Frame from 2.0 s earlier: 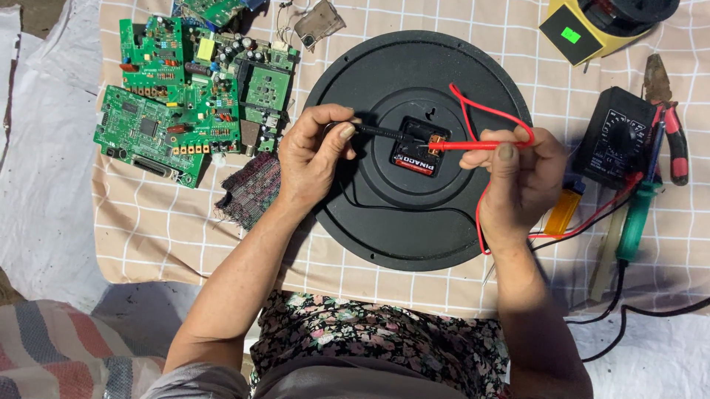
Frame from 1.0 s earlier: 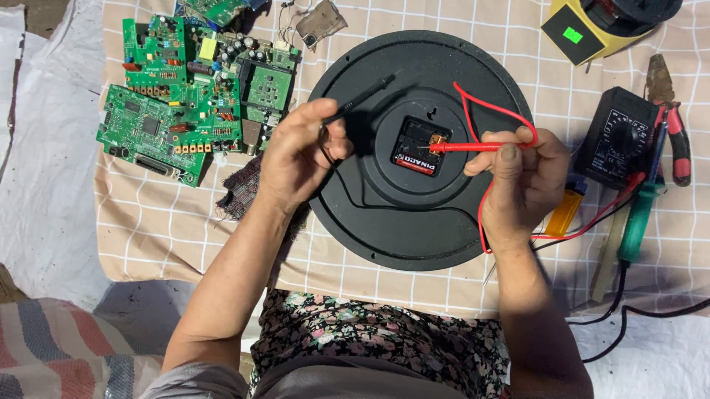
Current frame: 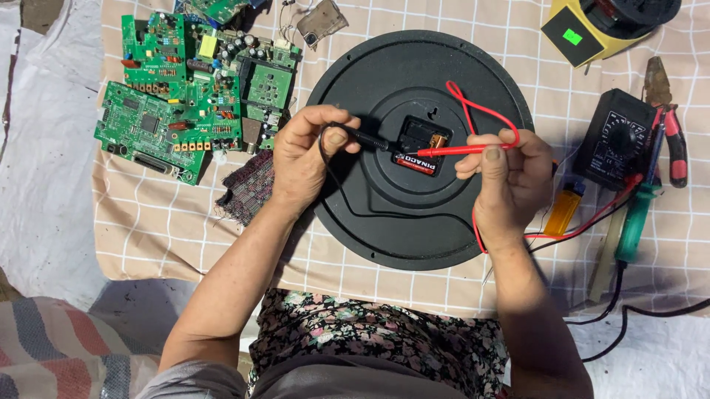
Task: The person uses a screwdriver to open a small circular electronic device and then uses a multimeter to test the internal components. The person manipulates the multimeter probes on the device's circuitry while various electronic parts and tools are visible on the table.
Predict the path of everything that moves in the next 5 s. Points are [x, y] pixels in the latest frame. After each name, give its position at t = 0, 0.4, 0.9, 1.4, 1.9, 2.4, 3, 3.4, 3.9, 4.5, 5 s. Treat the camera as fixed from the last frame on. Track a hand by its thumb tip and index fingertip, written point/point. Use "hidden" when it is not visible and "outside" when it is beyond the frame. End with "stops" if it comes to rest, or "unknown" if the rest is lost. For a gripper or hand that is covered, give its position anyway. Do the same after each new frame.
red multimeter probe: [457, 150] [451, 151] [450, 151] [457, 156] [460, 140] [456, 144] [455, 145] [481, 151] [476, 154] [481, 150] [480, 147]
black multimeter probe: [366, 137] [365, 139] [365, 139] [367, 143] [367, 145] [367, 145] [367, 145] [380, 143] [389, 152] [389, 151] [397, 154]
left hand: [343, 130]/[343, 114] [350, 133]/[349, 118] [349, 132]/[348, 117] [351, 136]/[350, 122] [355, 140]/[356, 125] [356, 139]/[356, 124] [354, 140]/[356, 123] [352, 146]/[355, 130] [365, 160]/[367, 144] [366, 158]/[368, 141] [375, 172]/[378, 154]
right hand: [495, 147]/[505, 137] [485, 149]/[497, 137] [481, 149]/[493, 140] [493, 150]/[503, 138] [498, 147]/[506, 141] [487, 146]/[494, 141] [488, 146]/[496, 141] [527, 147]/[534, 142] [518, 147]/[513, 145] [525, 146]/[530, 138] [526, 146]/[533, 138]

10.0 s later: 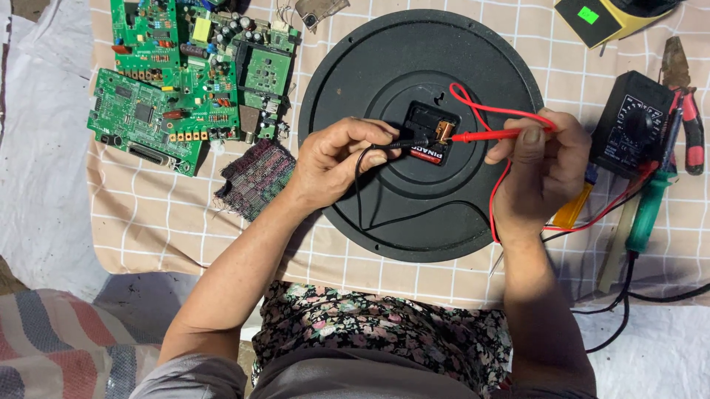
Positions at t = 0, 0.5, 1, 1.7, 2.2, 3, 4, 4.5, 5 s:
red multimeter probe: [487, 135] [485, 135] [483, 136] [474, 136] [473, 135] [490, 132] [475, 130] [474, 134] [473, 141]
black multimeter probe: [397, 144] [399, 144] [399, 144] [400, 147] [397, 144] [388, 137] [374, 127] [375, 124] [374, 131]
left hand: [382, 160]/[386, 142] [384, 160]/[387, 143] [385, 160]/[389, 145] [388, 161]/[389, 146] [386, 154]/[390, 137] [371, 143]/[374, 126] [351, 119]/[352, 103] [350, 119]/[351, 103] [351, 124]/[352, 108]
right hand: [536, 129]/[534, 127] [533, 129]/[530, 126] [531, 128]/[537, 123] [520, 127]/[524, 120] [519, 123]/[523, 115] [545, 126]/[547, 119] [521, 127]/[524, 115] [518, 128]/[523, 118] [522, 132]/[523, 122]

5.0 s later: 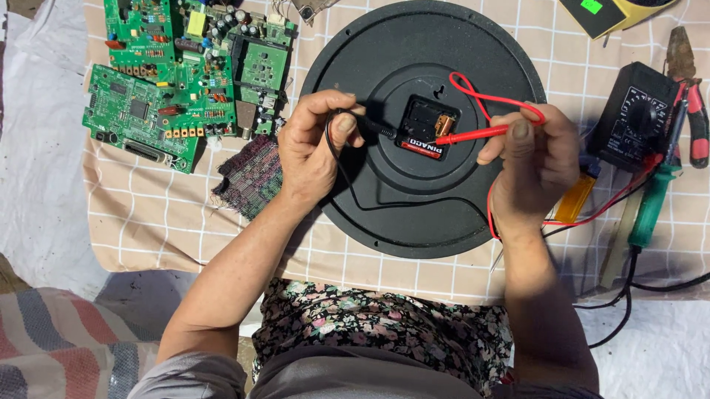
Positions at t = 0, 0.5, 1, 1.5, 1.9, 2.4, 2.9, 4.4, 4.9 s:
left hand: [348, 119]/[349, 102] [339, 114]/[339, 97] [344, 114]/[345, 99] [349, 121]/[351, 105] [358, 126]/[361, 110] [360, 127]/[363, 109] [364, 131]/[366, 112] [357, 123]/[360, 106] [360, 124]/[361, 108]
right hand: [523, 125]/[524, 115] [525, 126]/[525, 116] [507, 125]/[510, 114] [524, 124]/[521, 114] [520, 124]/[519, 115] [517, 125]/[517, 116] [520, 125]/[519, 116] [513, 123]/[514, 116] [511, 123]/[513, 117]

